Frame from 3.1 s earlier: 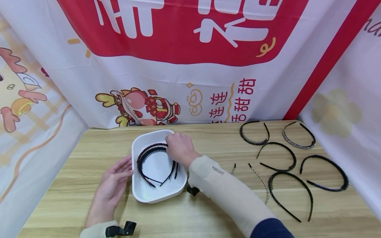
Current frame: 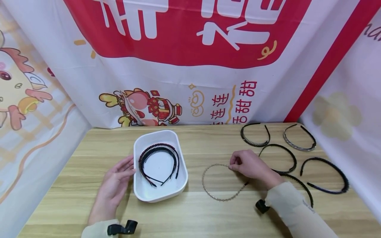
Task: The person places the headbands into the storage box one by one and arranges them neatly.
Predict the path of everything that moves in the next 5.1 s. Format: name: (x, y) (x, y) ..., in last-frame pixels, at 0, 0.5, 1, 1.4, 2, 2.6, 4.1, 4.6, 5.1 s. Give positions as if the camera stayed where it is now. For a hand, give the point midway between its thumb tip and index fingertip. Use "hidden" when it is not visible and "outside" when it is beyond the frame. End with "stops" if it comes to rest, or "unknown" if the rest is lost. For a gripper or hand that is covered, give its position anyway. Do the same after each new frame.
thin gold wavy headband: (222, 182) (216, 171) (215, 169) (215, 169) (216, 170) (215, 170) (174, 153) (160, 153) (156, 157)
right hand: (228, 166) (230, 166) (230, 168) (229, 167) (229, 168) (229, 168) (190, 154) (173, 151) (170, 151)

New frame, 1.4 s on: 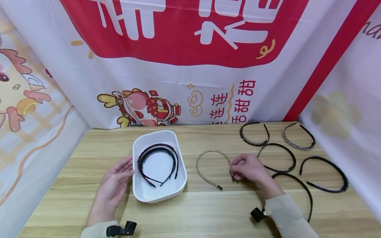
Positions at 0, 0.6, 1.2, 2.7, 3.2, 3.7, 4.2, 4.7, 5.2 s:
thin gold wavy headband: (214, 169) (215, 170) (214, 170) (172, 153) (159, 153) (154, 157) (155, 159) stops
right hand: (228, 167) (228, 168) (228, 167) (189, 154) (172, 151) (168, 151) (169, 154) stops

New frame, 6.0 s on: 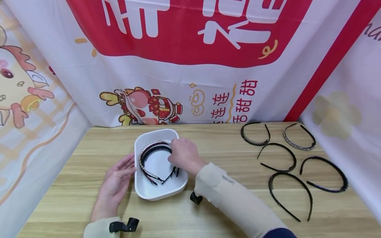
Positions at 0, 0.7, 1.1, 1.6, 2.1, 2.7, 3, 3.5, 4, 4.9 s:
right hand: (171, 156) (182, 154) (227, 156) (278, 162) (297, 169) (299, 176) (298, 178) (300, 177) (296, 180) (294, 184)

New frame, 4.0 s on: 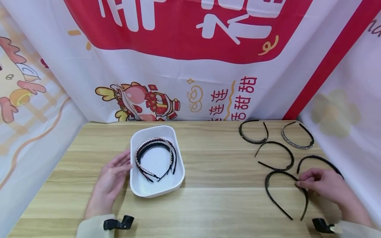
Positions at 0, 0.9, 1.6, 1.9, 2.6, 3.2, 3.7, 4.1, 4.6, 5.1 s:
black toothed headband: (286, 191) (282, 191) (279, 190) (278, 190) (274, 188) (270, 188) (266, 185) (263, 182) (253, 173) (229, 157)
right hand: (294, 179) (291, 183) (289, 184) (288, 184) (285, 183) (282, 183) (279, 181) (275, 178) (264, 171) (241, 155)

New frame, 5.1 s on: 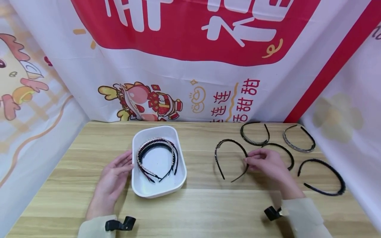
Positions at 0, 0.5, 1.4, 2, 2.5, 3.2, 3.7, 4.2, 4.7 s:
black toothed headband: (232, 159) (216, 150) (193, 142) (183, 143) (173, 145) (158, 149) (156, 152) stops
right hand: (242, 157) (227, 147) (206, 139) (195, 139) (185, 140) (171, 143) (168, 143) stops

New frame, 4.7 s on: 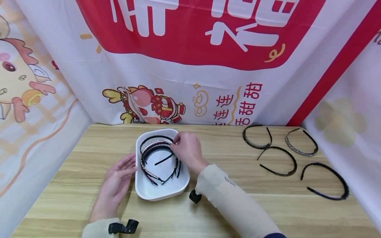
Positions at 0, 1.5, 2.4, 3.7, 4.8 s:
right hand: (171, 145) (171, 144) (170, 148) (202, 149) (259, 159)

